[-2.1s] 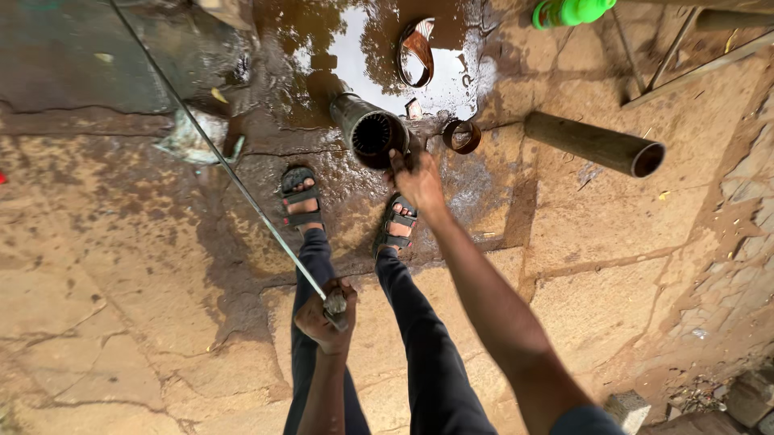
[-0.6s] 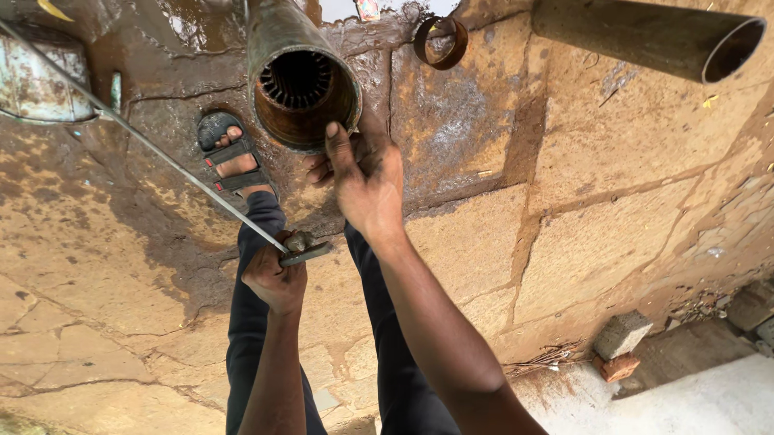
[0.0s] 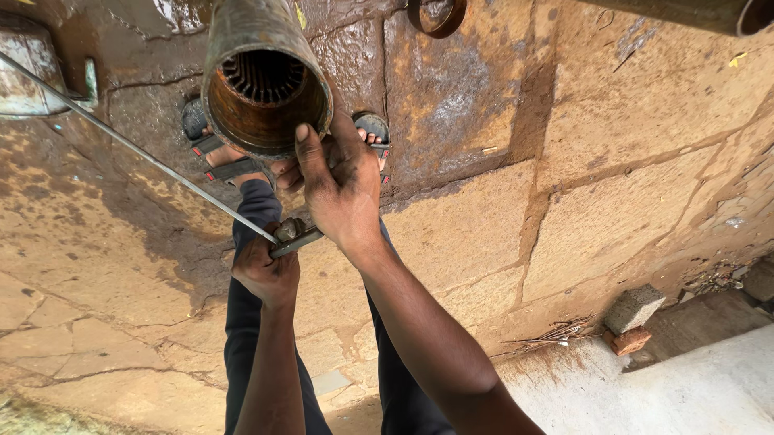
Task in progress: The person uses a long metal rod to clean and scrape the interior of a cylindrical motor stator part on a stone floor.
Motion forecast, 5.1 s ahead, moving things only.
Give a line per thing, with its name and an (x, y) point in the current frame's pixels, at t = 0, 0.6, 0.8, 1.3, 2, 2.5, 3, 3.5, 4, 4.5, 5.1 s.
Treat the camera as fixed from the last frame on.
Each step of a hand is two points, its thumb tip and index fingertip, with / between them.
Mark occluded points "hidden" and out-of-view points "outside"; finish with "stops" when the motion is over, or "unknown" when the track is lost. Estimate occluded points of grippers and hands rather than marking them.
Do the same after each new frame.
cylindrical metal motor stator: (262, 73) (284, 62) (274, 59) (263, 59) (128, 85) outside outside outside (48, 8) outside (79, 17)
long thin metal rod with flat handle: (143, 150) (154, 160) (158, 165) (161, 170) (191, 156) (200, 154) (210, 150) (207, 149) (159, 133) outside outside
metal-handled hammer: (288, 231) (291, 235) (291, 235) (290, 237) (302, 235) (282, 237) (284, 236) (282, 236) (289, 245) (164, 399) outside
left hand: (296, 228)/(280, 236) (294, 227)/(281, 233) (293, 227)/(281, 234) (293, 226)/(280, 232) (299, 228)/(291, 223) (282, 226)/(279, 228) (283, 226)/(278, 223) (283, 228)/(277, 224) (291, 238)/(281, 235) (194, 372)/(187, 393) outside
right hand: (304, 130)/(319, 81) (321, 111)/(314, 106) (309, 106)/(304, 87) (301, 110)/(318, 61) (231, 104)/(235, 42) (115, 61)/(59, 29) (88, 46)/(52, 35) (91, 52)/(27, 6) (188, 25)/outside (241, 40)/outside outside

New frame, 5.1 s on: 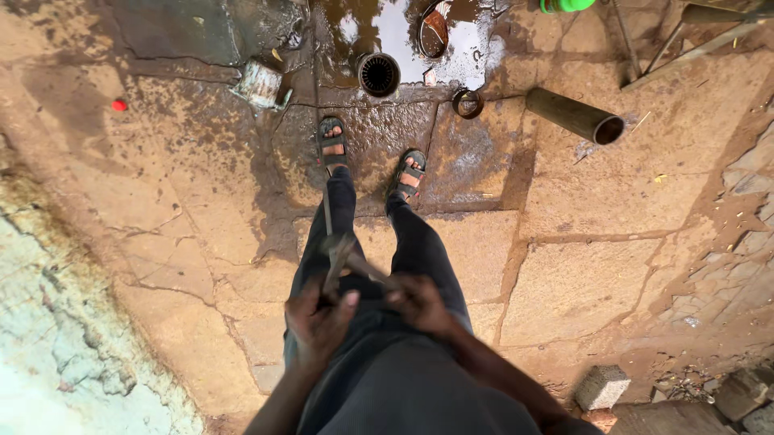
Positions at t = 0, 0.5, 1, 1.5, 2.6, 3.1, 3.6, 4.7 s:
long thin metal rod with flat handle: (328, 217) (347, 271) (404, 168) (408, 172) (404, 213) (401, 178) (379, 157) (415, 203)
metal-handled hammer: (369, 271) (571, 252) (548, 270) (536, 331) outside (425, 184) (405, 162) (428, 177)
left hand: (353, 292)/(341, 279) (333, 382)/(319, 353) (426, 242)/(410, 209) (410, 248)/(417, 202) (394, 225)/(380, 215) (381, 196)/(372, 184) (374, 191)/(358, 161) (443, 267)/(429, 263)
right hand: (390, 297)/(389, 292) (537, 294)/(520, 301) (517, 321)/(490, 315) (477, 327)/(477, 340) (463, 293)/(472, 314) (430, 222)/(438, 236) (422, 212)/(422, 206) (437, 217)/(447, 222)

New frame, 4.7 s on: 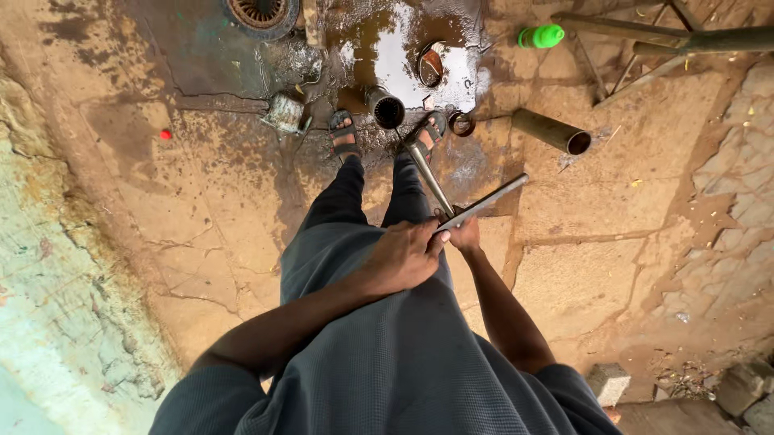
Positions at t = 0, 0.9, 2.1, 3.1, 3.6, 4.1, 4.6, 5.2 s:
long thin metal rod with flat handle: (422, 187) (412, 174) (403, 167) (402, 190) (405, 184) (404, 177) (415, 181) (402, 164)
metal-handled hammer: (431, 181) (537, 340) (549, 318) (418, 184) (425, 184) (421, 176) (429, 189) (568, 346)
left hand: (445, 234)/(434, 234) (420, 233)/(399, 239) (397, 206)/(382, 201) (398, 205)/(384, 199) (400, 206)/(389, 205) (397, 199)/(389, 199) (398, 192)/(391, 191) (393, 189)/(386, 193)
right hand: (439, 214)/(448, 220) (467, 257)/(472, 275) (452, 245)/(459, 254) (443, 224)/(444, 216) (447, 218)/(451, 218) (445, 218)/(445, 216) (448, 219)/(460, 234) (462, 269)/(476, 279)

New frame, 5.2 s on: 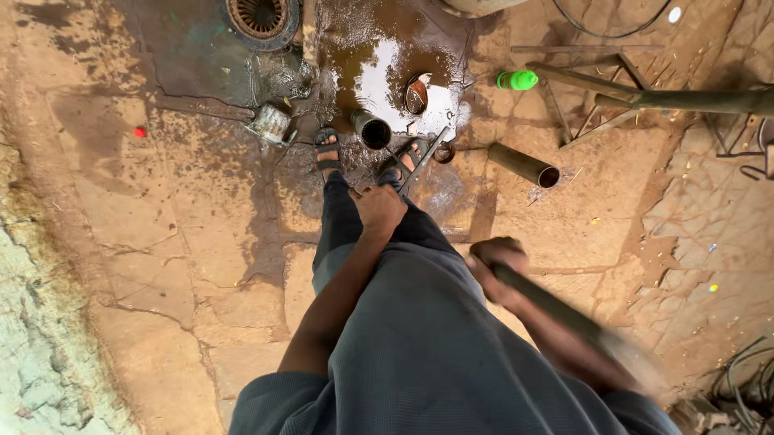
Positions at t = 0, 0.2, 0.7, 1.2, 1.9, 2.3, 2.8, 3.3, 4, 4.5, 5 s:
long thin metal rod with flat handle: (400, 168) (397, 177) (398, 179) (400, 171) (399, 181) (398, 175) (410, 171) (417, 170) (418, 157) (423, 180) (433, 175)
metal-handled hammer: (568, 317) (418, 184) (420, 179) (448, 180) (419, 182) (450, 189) (461, 209) (450, 205) (443, 219) (452, 210) (400, 191)
left hand: (391, 191)/(383, 195) (392, 194)/(385, 195) (393, 192)/(388, 192) (398, 195)/(387, 196) (393, 199)/(378, 202) (392, 191)/(373, 192) (400, 195)/(388, 190) (406, 191)/(395, 185) (406, 188)/(394, 183) (407, 196)/(398, 187) (405, 188)/(396, 177)
right hand: (469, 254)/(481, 263) (448, 241)/(456, 244) (444, 219)/(452, 214) (448, 202)/(460, 201) (425, 210)/(433, 203) (429, 206)/(443, 210) (445, 221)/(456, 234) (431, 221)/(438, 230) (424, 230)/(430, 245) (427, 227)/(428, 230) (395, 213)/(400, 217)

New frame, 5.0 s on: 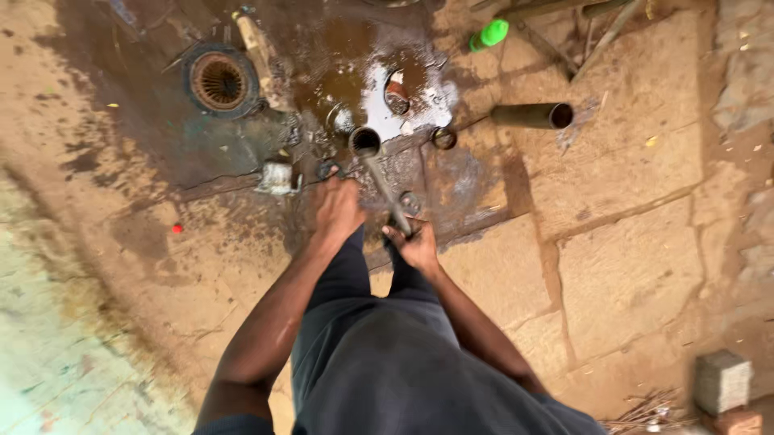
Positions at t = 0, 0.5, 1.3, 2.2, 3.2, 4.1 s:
cylindrical metal motor stator: (364, 141) (364, 141) (364, 141) (377, 123) (357, 169) (361, 167)
long thin metal rod with flat handle: (385, 176) (385, 168) (309, 188) (316, 127) (311, 146) (312, 148)
metal-handled hammer: (388, 197) (431, 220) (317, 191) (295, 211) (321, 211) (323, 213)
left hand: (369, 198)/(356, 191) (381, 190)/(373, 176) (332, 206)/(325, 205) (317, 208)/(306, 207) (323, 220)/(316, 217) (328, 221)/(321, 212)
right hand: (391, 221)/(399, 223) (424, 240)/(436, 257) (332, 238)/(337, 250) (369, 178)/(390, 143) (375, 215)/(383, 182) (371, 215)/(388, 180)

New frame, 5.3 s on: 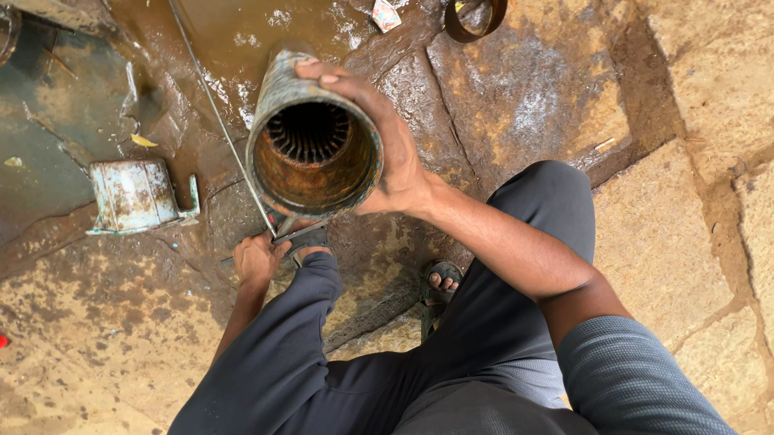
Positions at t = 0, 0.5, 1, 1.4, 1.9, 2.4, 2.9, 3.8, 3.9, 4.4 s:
cylindrical metal motor stator: (308, 139) (321, 141) (330, 133) (324, 135) (306, 140) (241, 155) (222, 173) (211, 179) (207, 178) (203, 173)
long thin metal rod with flat handle: (221, 121) (220, 115) (217, 112) (215, 108) (223, 117) (227, 105) (243, 141) (239, 130) stops
metal-handled hammer: (273, 234) (261, 241) (260, 239) (258, 242) (263, 245) (258, 250) (266, 257) stops
left hand: (288, 244)/(273, 235) (289, 241)/(271, 235) (289, 242)/(273, 230) (288, 242)/(272, 235) (293, 243)/(277, 235) (298, 243)/(287, 234) (302, 249)/(287, 247) (294, 248)/(290, 249) stops
right hand: (312, 217)/(332, 93) (328, 227)/(339, 109) (328, 220)/(349, 96) (319, 225)/(338, 99) (318, 223)/(316, 91) (308, 228)/(251, 111) (336, 227)/(237, 144) (319, 237)/(205, 156) (319, 236)/(204, 155) (314, 227)/(203, 150)

